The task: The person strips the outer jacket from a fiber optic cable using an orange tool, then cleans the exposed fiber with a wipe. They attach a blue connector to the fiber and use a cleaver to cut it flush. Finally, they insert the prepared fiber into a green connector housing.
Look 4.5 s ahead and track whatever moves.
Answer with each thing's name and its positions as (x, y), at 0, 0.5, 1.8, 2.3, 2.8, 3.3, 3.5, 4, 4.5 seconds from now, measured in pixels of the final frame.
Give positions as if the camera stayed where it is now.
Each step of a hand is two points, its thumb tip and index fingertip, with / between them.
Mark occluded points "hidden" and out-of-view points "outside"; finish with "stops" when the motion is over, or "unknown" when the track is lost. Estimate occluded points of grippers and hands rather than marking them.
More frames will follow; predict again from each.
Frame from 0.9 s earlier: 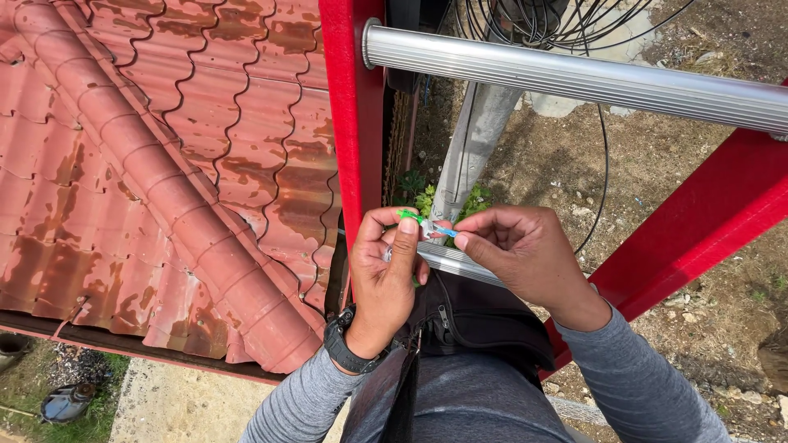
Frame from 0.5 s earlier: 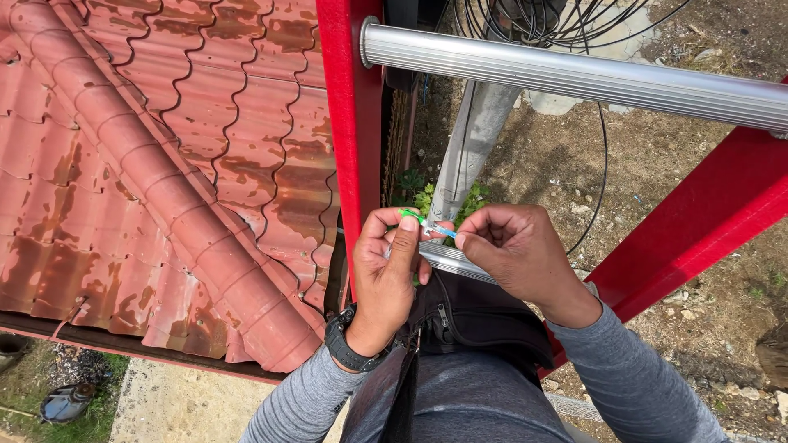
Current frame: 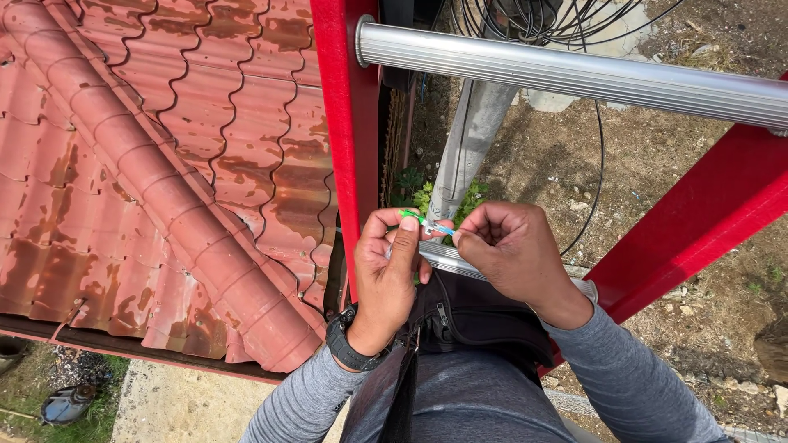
green fiber connector: (412, 217) (417, 216) (421, 215) (420, 215) (416, 215) (415, 214) (418, 215) (428, 219) (466, 204)
black fiber optic cable: (601, 181) (603, 181) (607, 183) (607, 182) (617, 183) (631, 185) (644, 184) (582, 179) (601, 171)
left hand: (406, 220)/(414, 219) (412, 221)/(418, 221) (415, 220)/(424, 221) (416, 220)/(423, 221) (411, 218)/(419, 222) (416, 219)/(417, 226) (414, 217)/(417, 225) (420, 219)/(426, 222) (427, 219)/(430, 217)
right hand: (458, 238)/(460, 243) (457, 233)/(463, 244) (454, 234)/(457, 237) (453, 235)/(454, 237) (451, 240)/(459, 234) (454, 241)/(440, 203) (452, 247)/(444, 204) (453, 242)/(457, 220) (475, 220)/(482, 205)

